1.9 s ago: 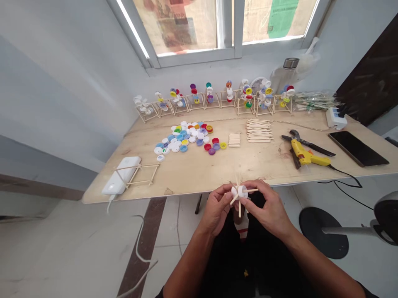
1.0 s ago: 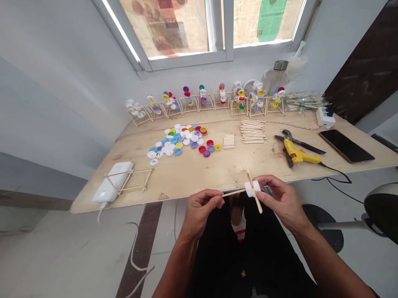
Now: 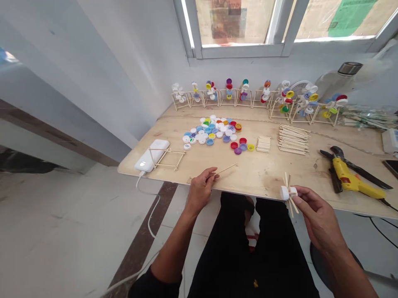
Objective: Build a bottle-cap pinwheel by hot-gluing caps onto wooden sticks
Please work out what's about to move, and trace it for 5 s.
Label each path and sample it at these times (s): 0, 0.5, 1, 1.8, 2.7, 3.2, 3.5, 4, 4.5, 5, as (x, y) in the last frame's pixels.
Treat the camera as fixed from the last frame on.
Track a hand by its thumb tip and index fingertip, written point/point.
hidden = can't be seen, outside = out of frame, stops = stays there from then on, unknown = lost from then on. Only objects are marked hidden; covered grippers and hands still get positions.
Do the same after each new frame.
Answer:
white cap pinwheel hub with wooden spokes: (288, 193) (285, 188) (290, 183) (284, 189) (280, 191) (269, 183) (271, 182) (267, 184) (267, 191) (269, 193)
long thin wooden skewer: (223, 171) (215, 166) stops
left hand: (215, 177)/(218, 170) (207, 168)/(211, 166) (212, 170)/(215, 163) (285, 197)/(285, 183) (275, 198)/(279, 186) (265, 189)/(264, 180) (267, 197)/(262, 175) (272, 190)/(267, 183) (266, 193)/(263, 185) (269, 197)/(265, 187)
right hand: (291, 196)/(291, 189) (290, 191)/(288, 185) (297, 185)/(294, 185) (293, 188)/(283, 188) (289, 192)/(281, 190) (275, 189)/(272, 181) (273, 189)/(274, 180) (271, 195)/(270, 183) (280, 199)/(290, 175) (276, 198)/(280, 177)

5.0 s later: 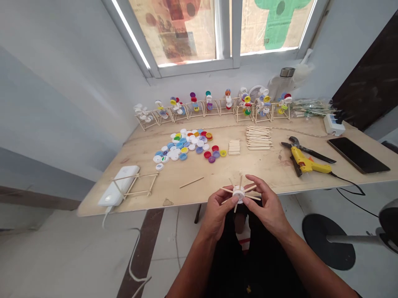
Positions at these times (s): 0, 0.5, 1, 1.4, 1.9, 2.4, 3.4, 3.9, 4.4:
white cap pinwheel hub with wooden spokes: (238, 194) (223, 181) (221, 176) (221, 177) (222, 178) (223, 178) (221, 181) stops
short wooden stick: hidden hidden hidden (238, 149) (241, 162) (244, 174) (244, 174) (240, 172) hidden
left hand: (237, 198)/(236, 188) (224, 183)/(222, 179) (223, 179)/(221, 174) (222, 180)/(220, 174) (223, 180)/(221, 176) (225, 181)/(222, 177) (223, 183)/(221, 179) (221, 183)/(220, 178) (219, 182)/(219, 178)
right hand: (244, 197)/(246, 176) (249, 171)/(246, 165) (237, 154)/(235, 154) (236, 154)/(237, 156) (244, 163)/(244, 165) (249, 174)/(249, 176) (249, 174)/(249, 174) (243, 168)/(243, 171) (243, 169)/(244, 172)

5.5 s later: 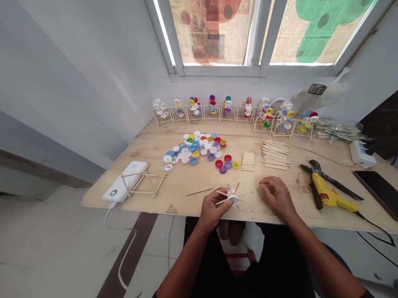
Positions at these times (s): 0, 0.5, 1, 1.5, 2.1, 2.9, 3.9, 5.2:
white cap pinwheel hub with wooden spokes: (233, 197) (232, 198) (222, 198) (208, 196) stops
lavender bottle cap: (211, 157) (211, 157) (211, 157) (211, 157) (214, 166) (213, 169) stops
left hand: (234, 202)/(231, 194) (233, 202)/(230, 194) (220, 200)/(219, 192) (207, 198)/(209, 191) stops
right hand: (262, 186)/(260, 187) (261, 189)/(259, 189) (230, 175)/(227, 167) (218, 173)/(216, 167) (214, 170)/(214, 168) (230, 162)/(225, 160) (211, 152)/(212, 148) (198, 155)/(197, 154)

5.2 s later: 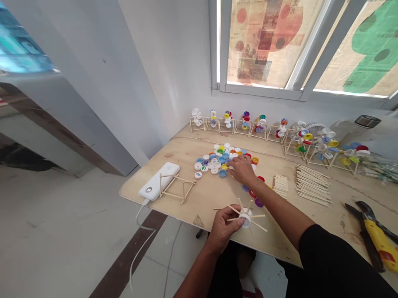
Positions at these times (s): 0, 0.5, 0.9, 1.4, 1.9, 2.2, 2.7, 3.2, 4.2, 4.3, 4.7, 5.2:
yellow bottle cap: (225, 166) (227, 166) (229, 169) (229, 171) (229, 173) (228, 173) (229, 173) (237, 169) (253, 182) stops
right hand: (229, 169)/(227, 167) (228, 168)/(229, 169) (228, 170)/(229, 171) (229, 172)/(230, 175) (233, 171)/(231, 172) (230, 172)/(228, 173) (229, 175)/(228, 176) (235, 168)/(233, 170) (254, 185)/(253, 188) (254, 185)/(253, 189) (252, 184)/(251, 186) (232, 177)/(230, 178)

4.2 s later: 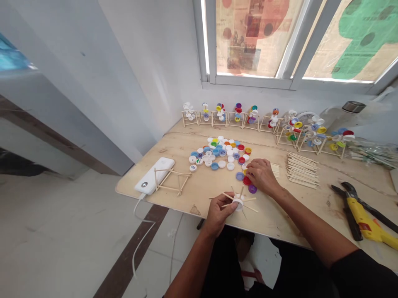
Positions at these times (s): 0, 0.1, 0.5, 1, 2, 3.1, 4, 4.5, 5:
light blue bottle cap: (215, 166) (215, 166) (215, 166) (215, 166) (262, 183) (257, 183) stops
left hand: (237, 205)/(237, 198) (237, 206)/(237, 197) (237, 205)/(237, 197) (231, 204)/(234, 196) (233, 202)/(232, 195) (236, 203)/(234, 197) (242, 207)/(238, 199) (243, 208)/(239, 200) (244, 210)/(239, 200)
right hand: (247, 173)/(247, 177) (247, 174)/(246, 177) (245, 173)/(245, 175) (226, 168)/(224, 169) (266, 187)/(264, 189) (251, 196)/(249, 197) (270, 211)/(265, 208) (275, 209)/(268, 204) (275, 209)/(269, 204)

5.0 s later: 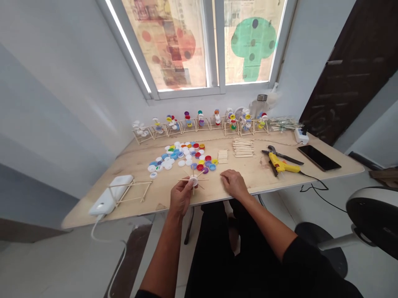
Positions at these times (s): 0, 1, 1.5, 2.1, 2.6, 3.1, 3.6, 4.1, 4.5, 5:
white cap pinwheel hub with wooden spokes: (193, 180) (194, 180) (193, 181) (192, 181) (191, 180) (192, 180) (192, 178) (203, 166) (204, 167) (207, 166)
left hand: (193, 183)/(191, 179) (193, 182)/(192, 179) (192, 182)/(190, 179) (191, 182)/(189, 179) (190, 181)/(189, 178) (191, 181)/(189, 178) (190, 178)/(190, 176) (202, 165)/(202, 165) (205, 166)/(204, 166) (206, 166)/(206, 167)
right hand: (224, 178)/(220, 177) (222, 174)/(223, 175) (222, 194)/(233, 203) (210, 234)/(203, 230) (207, 223)/(200, 214) (242, 176)/(241, 167) (243, 185)/(238, 180) (215, 184)/(211, 178) (222, 173)/(217, 172) (237, 176)/(231, 173)

